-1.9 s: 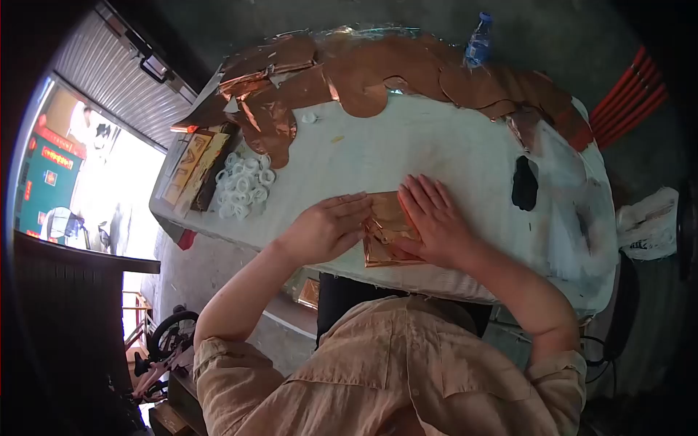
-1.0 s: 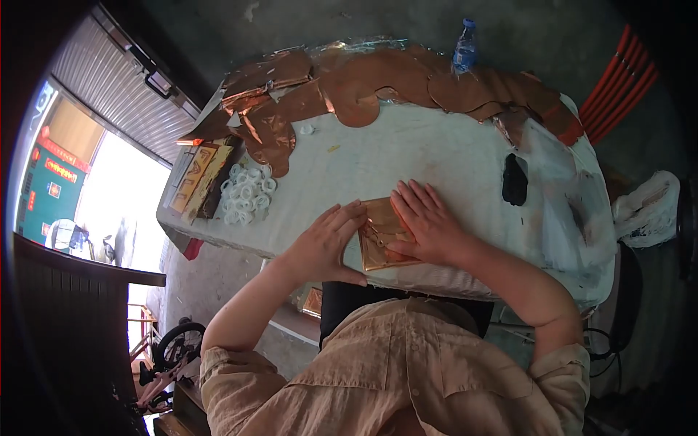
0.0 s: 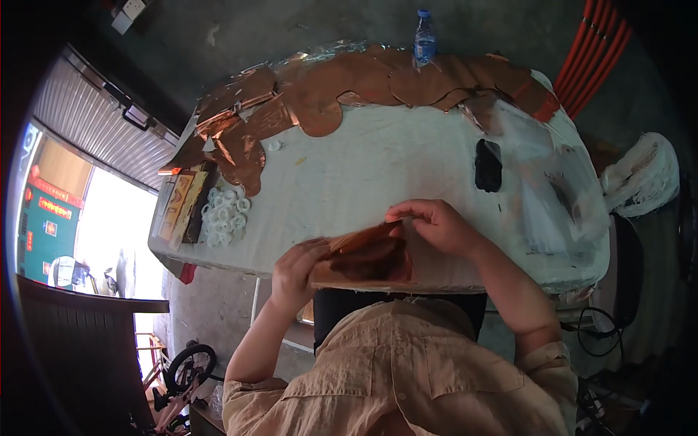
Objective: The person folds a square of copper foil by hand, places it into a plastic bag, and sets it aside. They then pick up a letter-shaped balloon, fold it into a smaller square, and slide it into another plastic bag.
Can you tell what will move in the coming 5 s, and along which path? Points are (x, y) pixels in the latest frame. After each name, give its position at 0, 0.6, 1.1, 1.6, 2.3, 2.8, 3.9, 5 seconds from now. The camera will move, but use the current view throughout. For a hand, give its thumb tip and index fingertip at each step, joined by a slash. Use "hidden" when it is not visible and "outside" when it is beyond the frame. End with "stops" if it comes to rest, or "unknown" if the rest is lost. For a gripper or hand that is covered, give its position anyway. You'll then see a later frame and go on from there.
folded copper foil balloon: (365, 257) (393, 182) (398, 179) (399, 179) (445, 150) (458, 135) (379, 202) (400, 167)
printed cardboard backing card: (176, 206) (176, 206) (176, 206) (175, 203) (296, 197) (347, 207) (352, 223) (352, 223)
left hand: (321, 264)/(329, 248) (369, 213)/(380, 219) (241, 212)/(237, 203) (190, 215)/(187, 218) (244, 191)/(245, 192) (307, 195)/(303, 194) (288, 229)/(289, 230) (344, 218)/(349, 208)
right hand: (408, 227)/(389, 209) (414, 195)/(407, 189) (415, 194)/(414, 185) (414, 195)/(413, 187) (456, 175)/(448, 143) (467, 159)/(467, 153) (393, 218)/(389, 211) (418, 184)/(412, 184)

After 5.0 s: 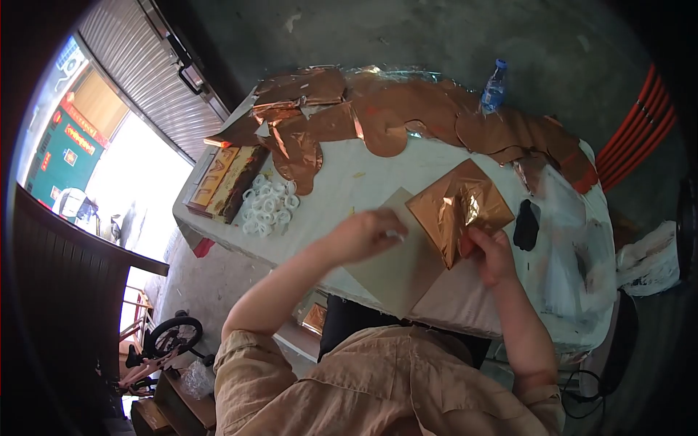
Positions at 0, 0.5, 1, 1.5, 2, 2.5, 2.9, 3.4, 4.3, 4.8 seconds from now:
folded copper foil balloon: (459, 210) (460, 210) (435, 245) (440, 249) (440, 251) (439, 250) (436, 250) (444, 253) stops
printed cardboard backing card: (401, 251) (415, 254) (433, 252) stops
small white ribbon coil: (397, 234) (416, 253) hidden hidden hidden hidden hidden hidden hidden hidden
left hand: (397, 245)/(403, 236) (386, 301)/(392, 274) (379, 297)/(381, 286) (428, 273)/(434, 247) (427, 274)/(438, 246) (426, 265)/(431, 216) unknown
right hand: (471, 230)/(465, 228) (476, 228)/(470, 224) (450, 248)/(449, 245) (455, 255)/(455, 246) (444, 267)/(454, 221) unknown

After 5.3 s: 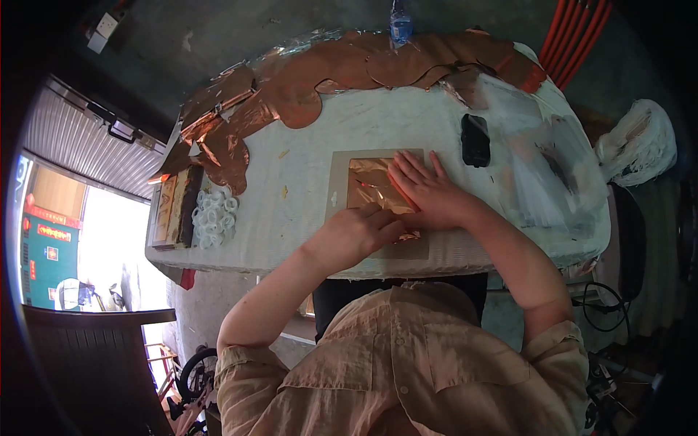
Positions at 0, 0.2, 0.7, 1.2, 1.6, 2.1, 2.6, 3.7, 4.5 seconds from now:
left hand: (385, 237)/(393, 228) (384, 232)/(392, 224) (383, 231)/(391, 220) (385, 229)/(390, 216) (387, 225)/(389, 213) (385, 225)/(389, 214) (387, 225)/(389, 215) (396, 227)/(395, 214) (375, 238)/(385, 226)
right hand: (399, 224)/(394, 165) (398, 222)/(393, 163) (401, 218)/(394, 163) (424, 241)/(412, 222) (416, 243)/(410, 234) (407, 235)/(409, 232) (406, 230)/(408, 227) (407, 228)/(407, 220) (407, 235)/(410, 227)

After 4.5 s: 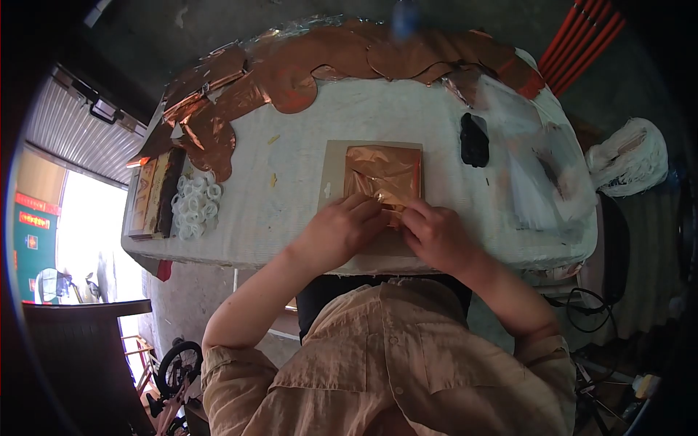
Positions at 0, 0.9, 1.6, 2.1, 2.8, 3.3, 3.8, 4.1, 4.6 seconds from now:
folded copper foil balloon: (383, 185) (380, 189) (376, 192) (378, 191) (422, 195) (420, 194) (419, 199) (417, 197) (416, 194)
left hand: (372, 233)/(383, 221) (361, 244)/(377, 222) (350, 231)/(358, 154) (356, 230)/(366, 162) (406, 235)/(413, 175) (406, 155)/(408, 151) (402, 154)/(399, 146) (393, 227)/(403, 175) (370, 182)/(368, 130)
right hand: (404, 232)/(409, 223) (384, 192)/(392, 151) (377, 212)/(390, 153) (374, 212)/(390, 152) (425, 185)/(428, 153) (417, 190)/(431, 152) (414, 193)/(428, 154) stops

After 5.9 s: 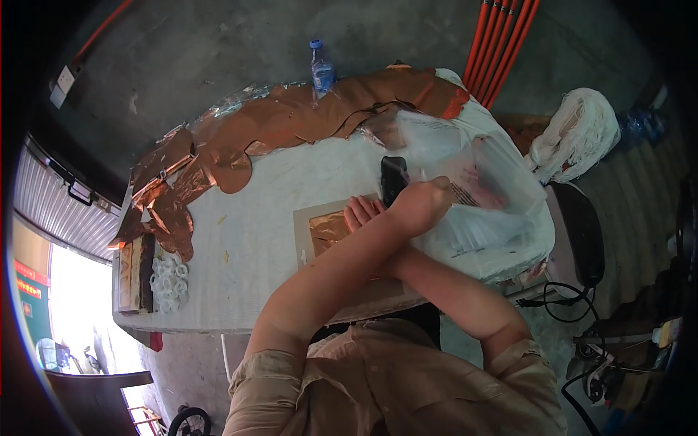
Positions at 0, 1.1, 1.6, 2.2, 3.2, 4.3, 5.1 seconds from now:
clear plastic bag with warning text: (480, 181) (269, 264) (250, 284) (247, 276) (249, 276) (235, 282) (237, 281)
left hand: (448, 210)/(449, 206) (236, 256)/(229, 252) (221, 337)/(223, 309) (248, 306)/(249, 269) (293, 224)/(294, 221) (268, 258)/(258, 253) (275, 270)/(272, 257)

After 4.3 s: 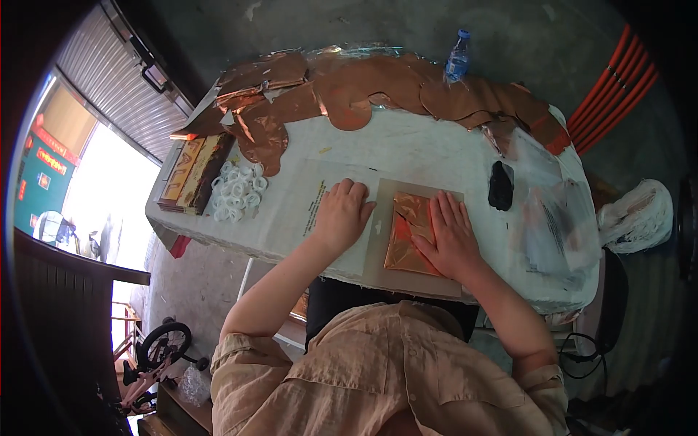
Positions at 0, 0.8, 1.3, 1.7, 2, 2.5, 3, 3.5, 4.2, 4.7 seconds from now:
clear plastic bag with warning text: (324, 216) (331, 215) (333, 217) (332, 218) (334, 219) (336, 223) (343, 221) (346, 224) stops
left hand: (369, 205)/(362, 196) (378, 219)/(380, 206) (372, 240)/(369, 222) (366, 238)/(361, 227) (367, 237)/(367, 228) (369, 249)/(370, 235) (383, 228)/(374, 223) (389, 232)/(377, 236) (391, 262)/(387, 240) (399, 266)/(410, 228)

